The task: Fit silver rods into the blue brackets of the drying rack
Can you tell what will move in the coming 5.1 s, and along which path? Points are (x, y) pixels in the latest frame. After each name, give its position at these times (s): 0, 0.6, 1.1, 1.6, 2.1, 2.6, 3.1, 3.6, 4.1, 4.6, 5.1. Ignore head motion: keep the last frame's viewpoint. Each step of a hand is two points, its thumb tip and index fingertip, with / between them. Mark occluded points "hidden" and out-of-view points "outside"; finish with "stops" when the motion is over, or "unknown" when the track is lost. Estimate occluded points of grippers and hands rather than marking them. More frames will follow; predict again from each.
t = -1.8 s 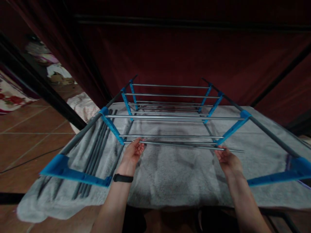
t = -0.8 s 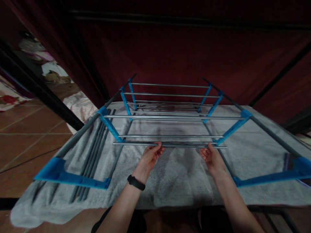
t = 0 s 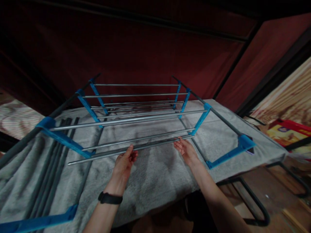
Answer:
silver metal rod: (142, 148) (144, 148) (146, 148) (145, 149) (144, 149) (145, 150) (153, 147) (150, 147) (158, 147) (153, 148) (143, 146)
left hand: (134, 146)/(133, 150) (136, 150)/(134, 147) (138, 151)/(137, 149) (137, 154)/(136, 150) (136, 153)/(136, 150) (135, 154)/(136, 154) (135, 153)/(135, 150) (133, 149)/(134, 150) (129, 152)/(127, 152) (115, 150)/(115, 155) (135, 147)/(134, 147)
right hand: (179, 138)/(181, 140) (179, 137)/(182, 142) (180, 135)/(182, 137) (181, 134)/(182, 139) (180, 134)/(182, 140) (182, 137)/(183, 138) (188, 136)/(188, 138) (186, 134)/(186, 137) (190, 136)/(191, 138) (194, 141)/(194, 139) (188, 142)/(187, 140)

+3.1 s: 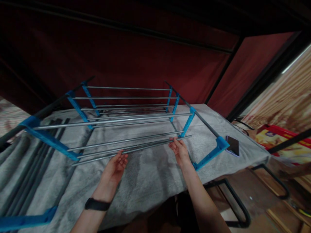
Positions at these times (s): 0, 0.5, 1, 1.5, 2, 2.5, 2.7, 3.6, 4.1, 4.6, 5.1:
silver metal rod: (140, 149) (138, 149) (146, 149) (141, 150) (131, 147) (56, 137) (45, 117) (142, 145) (134, 148) (136, 150) (143, 150)
left hand: (122, 155)/(122, 152) (121, 151)/(122, 152) (116, 154)/(114, 153) (101, 151)/(100, 156) (120, 148)/(119, 148) (132, 148)/(135, 142) (114, 142)/(116, 133) (122, 153)/(122, 152) (124, 152)/(123, 152) (125, 154)/(126, 153) (124, 156)/(127, 156)
right hand: (174, 138)/(176, 140) (173, 137)/(174, 139) (178, 139)/(179, 140) (183, 144)/(182, 142) (176, 145)/(176, 143) (152, 153)/(150, 155) (151, 154)/(147, 159) (167, 142)/(167, 140) (171, 140)/(172, 139) (173, 139)/(173, 138) (178, 143)/(178, 141)

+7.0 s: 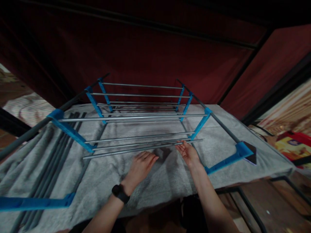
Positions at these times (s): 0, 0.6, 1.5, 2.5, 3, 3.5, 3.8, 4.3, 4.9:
silver metal rod: (148, 148) (121, 153) (52, 117) (148, 144) (148, 149) (150, 149) (152, 148) (150, 149) (149, 150)
left hand: (156, 158)/(156, 159) (154, 149)/(155, 143) (103, 139)/(106, 133) (142, 149)/(144, 146) (144, 151)/(146, 148) stops
right hand: (183, 140)/(184, 141) (176, 142)/(176, 143) (169, 146)/(168, 145) (179, 139)/(179, 138) (186, 135)/(186, 134) (188, 135)/(190, 141) (190, 133)/(190, 139) (185, 135)/(186, 138) (184, 137)/(187, 138)

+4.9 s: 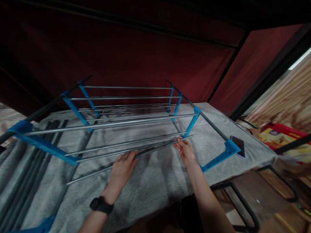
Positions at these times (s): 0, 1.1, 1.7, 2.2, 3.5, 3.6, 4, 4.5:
silver metal rod: (141, 155) (145, 154) (147, 155) (145, 155) (149, 150) (147, 152) (144, 153) (136, 156)
left hand: (136, 159)/(137, 156) (128, 161)/(133, 160) (129, 162)/(135, 159) (123, 162)/(127, 160) (94, 160)/(98, 157) (87, 162)/(92, 158) (82, 165)/(78, 160) (64, 173)/(53, 174)
right hand: (176, 139)/(180, 140) (180, 144)/(182, 143) (179, 146)/(182, 144) (178, 146)/(182, 146) (192, 143)/(192, 142) (190, 144)/(190, 143) (186, 145)/(185, 143) (181, 144)/(181, 143)

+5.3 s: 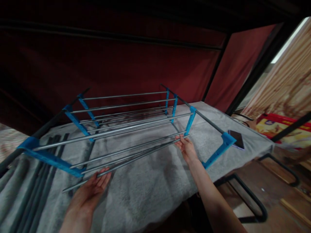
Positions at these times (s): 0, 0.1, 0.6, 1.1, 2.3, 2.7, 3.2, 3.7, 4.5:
silver metal rod: (142, 155) (143, 154) (143, 153) (145, 152) (151, 151) stops
left hand: (99, 179)/(97, 173) (102, 176)/(100, 170) (102, 173)/(103, 166) (98, 172)/(98, 167) unknown

